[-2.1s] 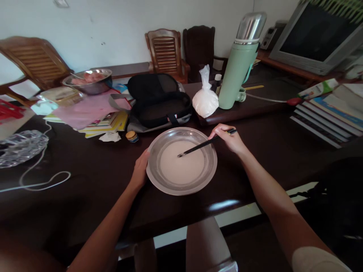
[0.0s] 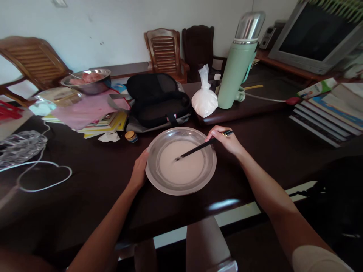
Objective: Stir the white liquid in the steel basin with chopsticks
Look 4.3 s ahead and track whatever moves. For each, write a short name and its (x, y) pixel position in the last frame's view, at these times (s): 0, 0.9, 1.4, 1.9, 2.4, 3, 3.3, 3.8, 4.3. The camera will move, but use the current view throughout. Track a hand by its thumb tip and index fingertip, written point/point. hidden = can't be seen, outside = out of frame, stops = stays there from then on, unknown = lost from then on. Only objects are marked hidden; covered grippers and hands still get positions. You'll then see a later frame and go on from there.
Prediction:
black chopsticks: (204, 145) (209, 146) (205, 144) (210, 146) (204, 146) (208, 147) (210, 146) (204, 146) (211, 144)

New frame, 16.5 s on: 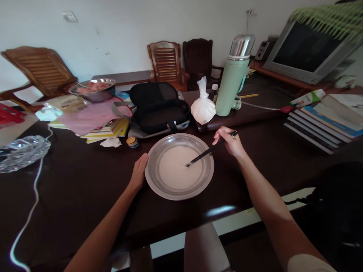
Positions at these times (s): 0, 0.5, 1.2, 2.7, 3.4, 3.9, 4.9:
black chopsticks: (212, 149) (202, 152) (204, 152) (202, 149) (203, 149) (209, 151) (209, 148)
right hand: (217, 130)/(214, 139) (210, 137)/(207, 144) (211, 137)/(208, 144) (210, 137)/(207, 143) (210, 137)/(208, 144) (213, 134)/(210, 142) (213, 133)/(211, 140)

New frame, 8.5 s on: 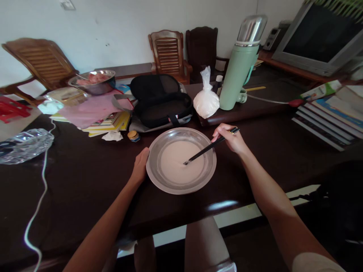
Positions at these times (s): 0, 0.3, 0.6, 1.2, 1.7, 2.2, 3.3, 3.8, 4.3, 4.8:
black chopsticks: (212, 146) (211, 144) (210, 142) (204, 145) (212, 145) (204, 146) (205, 144) (212, 145) (205, 145) (212, 141)

